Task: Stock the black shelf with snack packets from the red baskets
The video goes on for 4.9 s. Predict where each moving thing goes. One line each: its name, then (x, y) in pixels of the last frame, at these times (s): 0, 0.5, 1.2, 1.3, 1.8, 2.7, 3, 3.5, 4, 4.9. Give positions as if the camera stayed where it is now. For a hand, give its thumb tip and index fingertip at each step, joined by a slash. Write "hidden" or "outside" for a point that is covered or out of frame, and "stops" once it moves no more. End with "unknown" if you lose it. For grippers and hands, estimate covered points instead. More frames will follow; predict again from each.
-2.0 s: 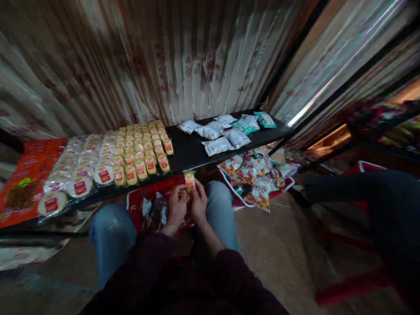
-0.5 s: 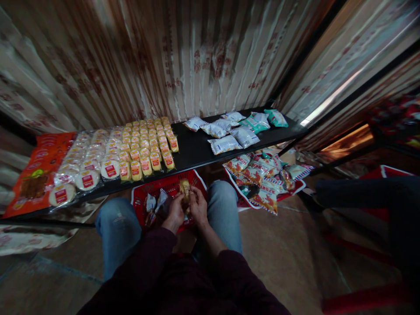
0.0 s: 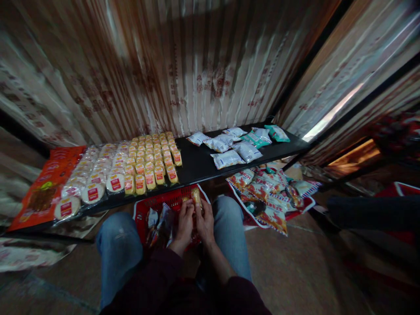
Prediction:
small yellow cake packet: (196, 196) (191, 178) (183, 161) (182, 160) (181, 164) hidden hidden (181, 166) stops
left hand: (193, 206)/(194, 203) (191, 189)/(193, 183) (188, 170)/(188, 165) (186, 168)/(187, 164) (183, 172)/(185, 163) (183, 177)/(183, 166) (185, 177)/(184, 167) (186, 178)/(184, 169) (181, 195)/(182, 182) (177, 190)/(180, 178)
right hand: (198, 204)/(197, 199) (194, 183)/(194, 178) (186, 165)/(184, 161) (184, 164)/(183, 161) (184, 166)/(182, 162) (181, 152)/(178, 151) (183, 148)/(181, 147) (185, 150)/(184, 148) (187, 178)/(181, 175) (187, 186)/(179, 183)

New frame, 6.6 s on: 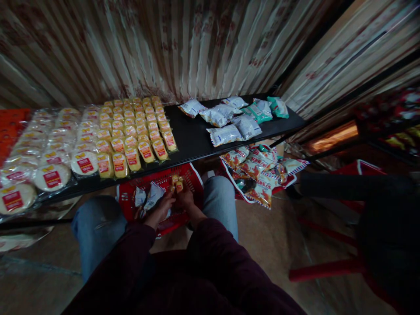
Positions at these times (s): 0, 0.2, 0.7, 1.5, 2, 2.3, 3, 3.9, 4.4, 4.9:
small yellow cake packet: (173, 189) (173, 189) (173, 187) (168, 201) (169, 198) (167, 201) (162, 204) (167, 199) (173, 196) (176, 192)
left hand: (175, 201)/(176, 192) (174, 202)/(176, 192) (170, 200)/(169, 194) (167, 207)/(163, 205) (172, 206)/(169, 204) (170, 206)/(170, 205) (160, 208)/(162, 200) (166, 206)/(163, 200) (169, 205)/(168, 198) (175, 202)/(172, 195)
right hand: (179, 193)/(180, 190) (175, 195)/(174, 192) (180, 189)/(178, 187) (174, 200)/(176, 193) (173, 204)/(172, 196) (174, 203)/(172, 198) (169, 207)/(169, 201) (166, 204)/(166, 200) (177, 197)/(175, 190) (179, 196)/(177, 189)

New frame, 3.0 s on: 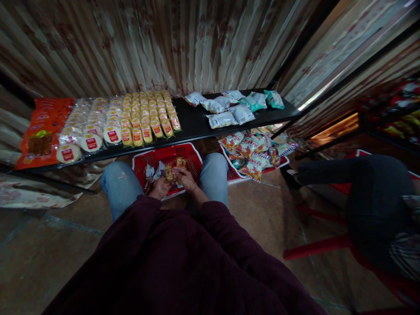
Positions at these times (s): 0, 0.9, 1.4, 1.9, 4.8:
small yellow cake packet: (169, 173) (172, 170) (178, 169) (180, 165) (165, 170)
left hand: (167, 178)/(169, 173) (172, 174)/(170, 171) (175, 174)/(174, 170) (179, 170)/(177, 166) (163, 173)/(163, 173)
right hand: (174, 174)/(174, 170) (172, 173)/(172, 171) (181, 171)/(180, 166) (182, 168)/(181, 166) unknown

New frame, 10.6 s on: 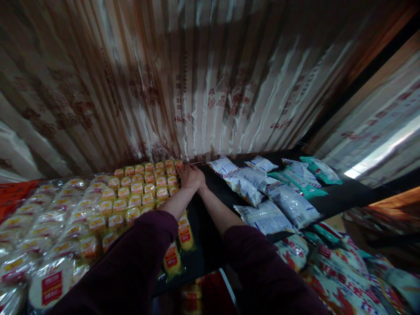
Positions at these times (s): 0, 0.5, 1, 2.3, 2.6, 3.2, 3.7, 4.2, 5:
small yellow cake packet: hidden hidden hidden hidden (186, 302) outside outside outside outside

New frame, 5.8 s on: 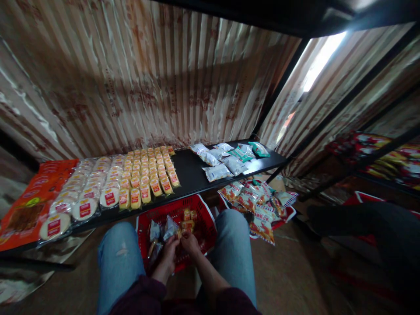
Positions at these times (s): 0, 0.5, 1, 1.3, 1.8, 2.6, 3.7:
small yellow cake packet: (179, 234) (176, 227) (175, 228) (175, 229) (176, 230) (180, 224) (195, 208)
left hand: (180, 242)/(180, 235) (180, 234)/(175, 227) (178, 230)/(175, 227) (176, 232)/(174, 227) (176, 231)/(175, 229) (177, 232)/(176, 224) (195, 218)/(193, 209)
right hand: (182, 241)/(180, 238) (178, 231)/(179, 229) (181, 229)/(181, 227) (180, 229)/(179, 227) (181, 229)/(178, 227) (182, 228)/(181, 225) (198, 211)/(198, 208)

